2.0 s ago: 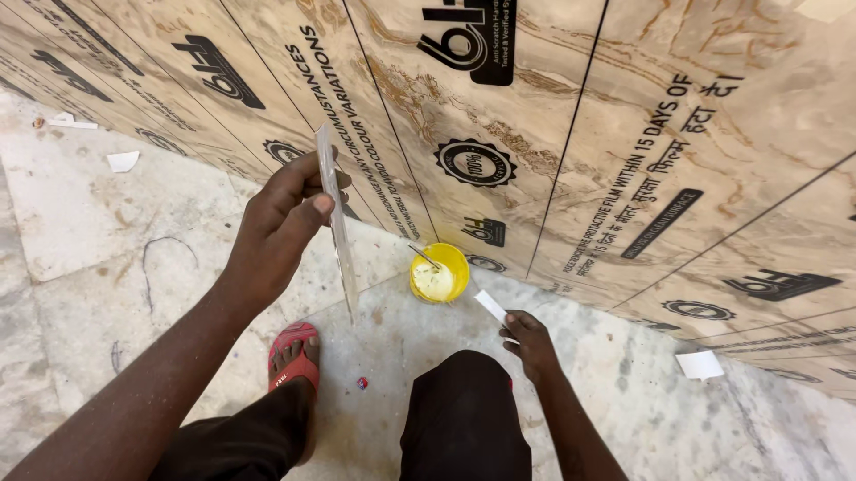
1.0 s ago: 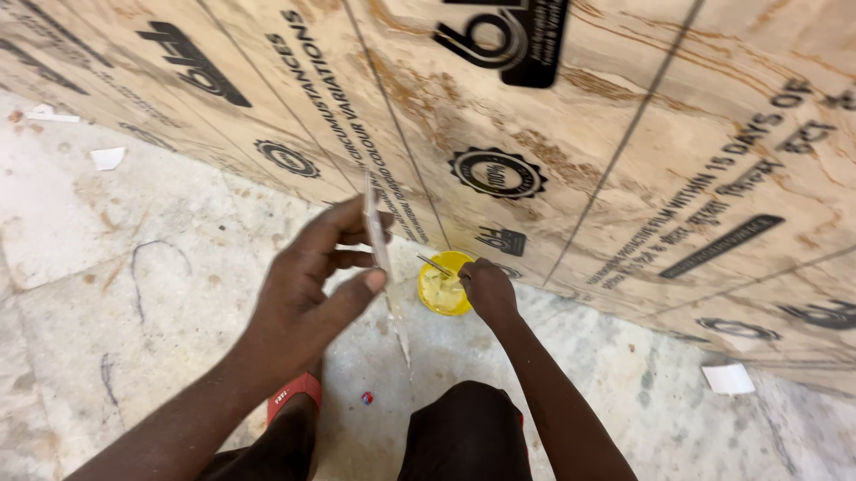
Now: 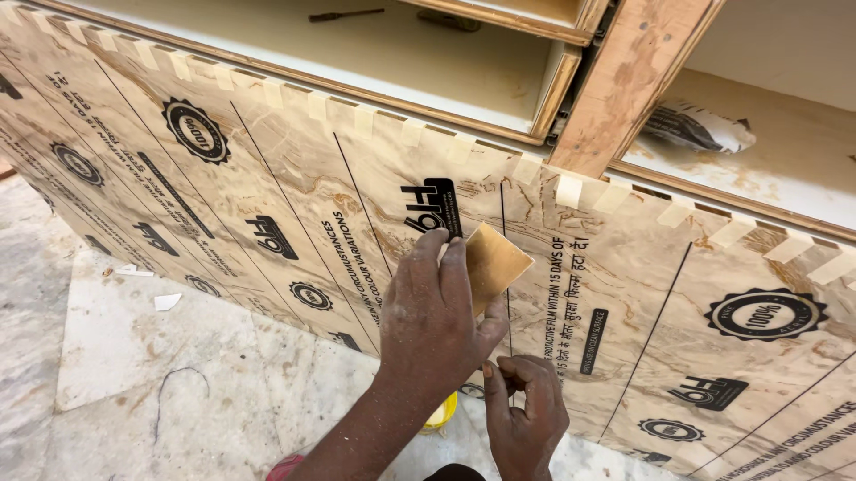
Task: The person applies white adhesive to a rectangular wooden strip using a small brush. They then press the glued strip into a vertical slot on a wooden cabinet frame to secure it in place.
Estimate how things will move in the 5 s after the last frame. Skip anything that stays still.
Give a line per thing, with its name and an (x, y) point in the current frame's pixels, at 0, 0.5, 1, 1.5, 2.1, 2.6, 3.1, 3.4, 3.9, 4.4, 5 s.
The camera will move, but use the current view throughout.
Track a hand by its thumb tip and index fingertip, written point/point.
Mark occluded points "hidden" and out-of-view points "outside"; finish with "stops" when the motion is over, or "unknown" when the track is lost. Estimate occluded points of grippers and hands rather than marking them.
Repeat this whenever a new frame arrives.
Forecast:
gold-faced rectangular strip: (490, 270) (496, 247) (511, 168) outside outside outside outside outside (704, 4) (704, 3) outside
left hand: (494, 300)/(454, 241) (489, 180)/(463, 192) (538, 170)/(458, 136) outside outside (656, 4)/outside (601, 104)/outside (597, 107)/outside (602, 104)/outside (602, 105)/outside (604, 99)/outside
right hand: (488, 365)/(505, 364) (595, 360)/(603, 360) (561, 319)/(590, 305) (663, 146)/(692, 160) (722, 76)/(729, 101) (743, 43)/(758, 51) (727, 52)/(736, 59) (711, 52)/(717, 70) (712, 57)/(723, 64) (712, 43)/(725, 54) (691, 60)/(712, 67)

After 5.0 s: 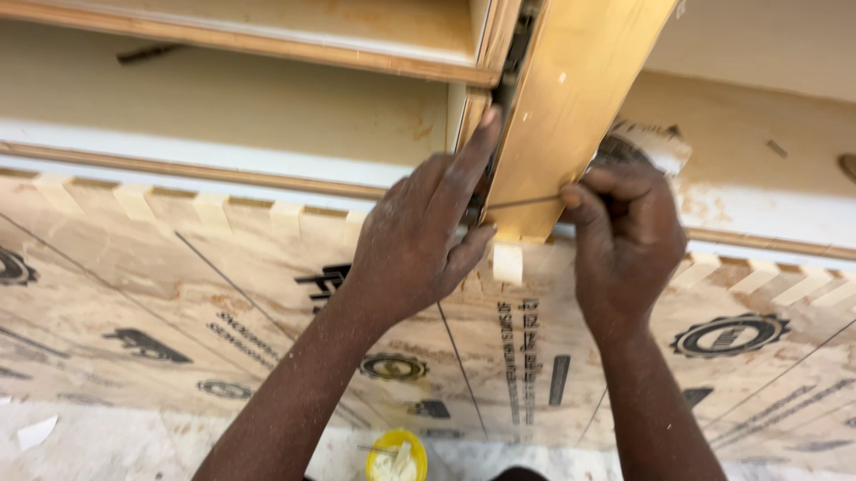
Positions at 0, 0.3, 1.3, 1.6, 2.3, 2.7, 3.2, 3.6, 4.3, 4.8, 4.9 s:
gold-faced rectangular strip: (568, 104) (568, 106) (554, 102) (556, 118) (542, 181) (541, 192) (538, 187) (542, 192) (570, 116) (585, 101) (582, 103)
left hand: (495, 233)/(481, 123) (494, 235)/(490, 129) (493, 234)/(483, 126) (498, 231)/(488, 125) (496, 219)/(482, 151) (489, 226)/(485, 174) (511, 224)/(487, 148) (512, 226)/(491, 151) (522, 227)/(499, 117) (506, 192)/(490, 100) (512, 186)/(500, 93)
right hand: (566, 186)/(587, 189) (562, 195)/(583, 185) (566, 200)/(596, 165) (540, 227)/(580, 173) (549, 219)/(603, 186) (578, 220)/(626, 151) (556, 222)/(604, 156) (552, 226)/(594, 163) (547, 215)/(595, 154) (537, 222)/(579, 166) (535, 221)/(574, 168)

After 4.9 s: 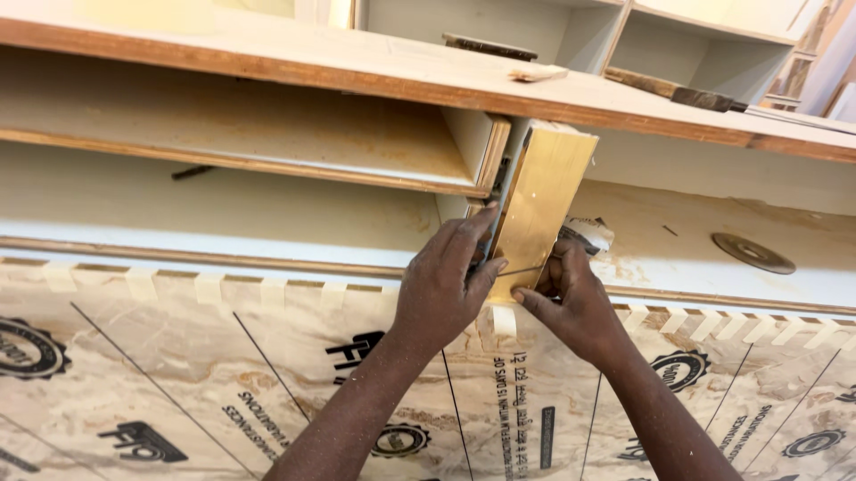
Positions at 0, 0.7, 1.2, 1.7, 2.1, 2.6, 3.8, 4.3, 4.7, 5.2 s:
gold-faced rectangular strip: (540, 211) (538, 213) (541, 215) (535, 226) (530, 227) (531, 219) (533, 219) (535, 221) (538, 224) (516, 207)
left hand: (504, 265)/(492, 209) (568, 200)/(518, 89) (560, 287)/(560, 174) (613, 199)/(580, 64) (592, 183)/(545, 64) (513, 316)/(471, 217) (519, 250)/(491, 226) (557, 164)/(516, 128) (580, 170)/(567, 121) (541, 266)/(505, 183)

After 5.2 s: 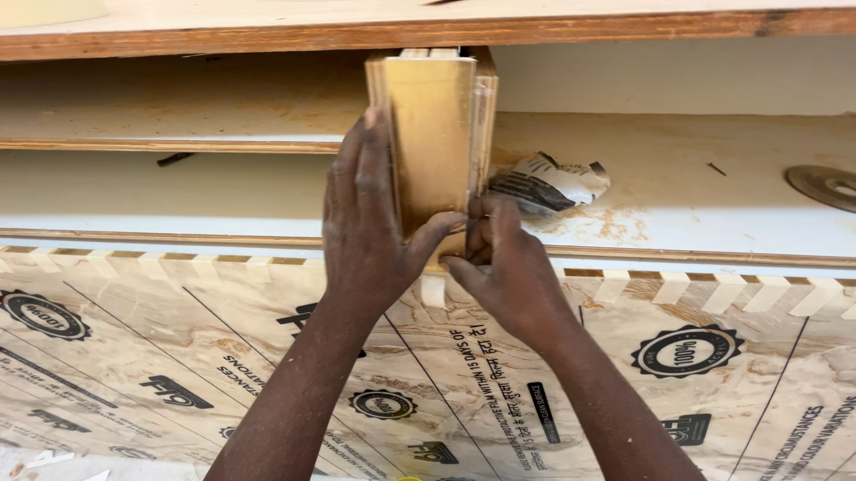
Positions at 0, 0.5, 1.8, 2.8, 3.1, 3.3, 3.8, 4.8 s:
gold-faced rectangular strip: (432, 158) (412, 159) (503, 147) (463, 121) (467, 112) (461, 119) (457, 128) (470, 141)
left hand: (468, 224)/(372, 133) (441, 256)/(387, 201) (411, 285)/(402, 243) (407, 190)/(352, 124) (402, 125)/(348, 50) (388, 97)/(358, 43) (383, 95)/(370, 63) (401, 261)/(391, 264)
right hand: (450, 263)/(477, 214) (442, 270)/(475, 212) (482, 256)/(509, 195) (464, 249)/(492, 174) (463, 249)/(496, 184) (456, 250)/(487, 187) (452, 253)/(479, 194) (453, 255)/(473, 196)

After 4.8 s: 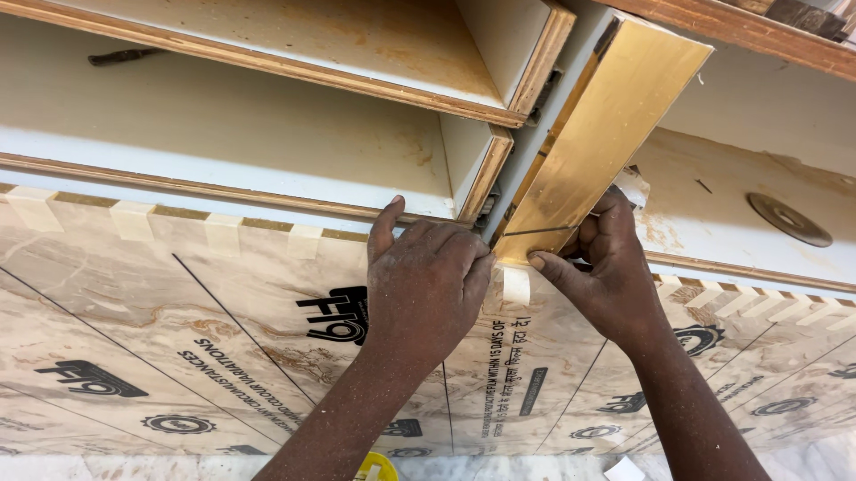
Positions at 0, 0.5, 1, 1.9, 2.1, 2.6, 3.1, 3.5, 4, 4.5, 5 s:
gold-faced rectangular strip: (599, 140) (612, 151) (591, 148) (592, 161) (582, 149) (584, 152) (578, 165) (591, 149) (579, 154) (587, 158) (571, 162)
left hand: (488, 258)/(476, 260) (506, 272)/(484, 267) (508, 265)/(485, 252) (531, 271)/(499, 217) (531, 268)/(502, 202) (526, 266)/(499, 213) (523, 267)/(501, 213) (522, 264)/(495, 223) stops
right hand: (537, 256)/(569, 197) (542, 267)/(583, 208) (518, 263)/(590, 191) (623, 268)/(624, 282) (557, 263)/(595, 237) (629, 122)/(719, 137) (601, 114)/(735, 100) (547, 224)/(534, 181) (586, 173)/(574, 115) (582, 162)/(584, 94) (616, 184)/(627, 115)

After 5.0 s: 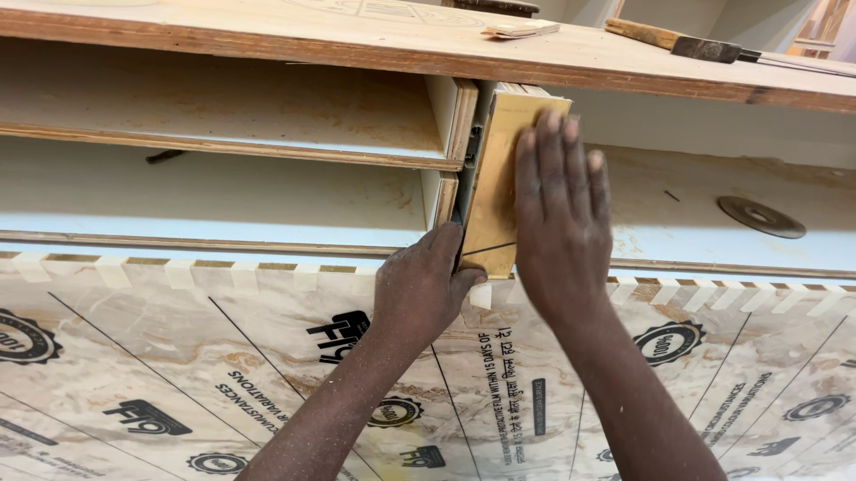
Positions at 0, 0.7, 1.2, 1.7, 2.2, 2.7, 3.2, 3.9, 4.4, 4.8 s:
left hand: (483, 276)/(454, 244) (484, 277)/(455, 238) (481, 278)/(456, 237) (474, 282)/(450, 238) (484, 281)/(450, 234) (492, 285)/(451, 241) (471, 283)/(463, 252) (432, 244)/(428, 243) (500, 272)/(455, 255) (458, 271)/(451, 242)
right hand: (544, 195)/(533, 141) (539, 275)/(502, 227) (532, 319)/(502, 277) (481, 276)/(523, 235) (482, 282)/(514, 241) (486, 277)/(512, 237) (491, 279)/(525, 236) (532, 267)/(540, 234) (505, 263)/(529, 259) (494, 289)/(530, 242)

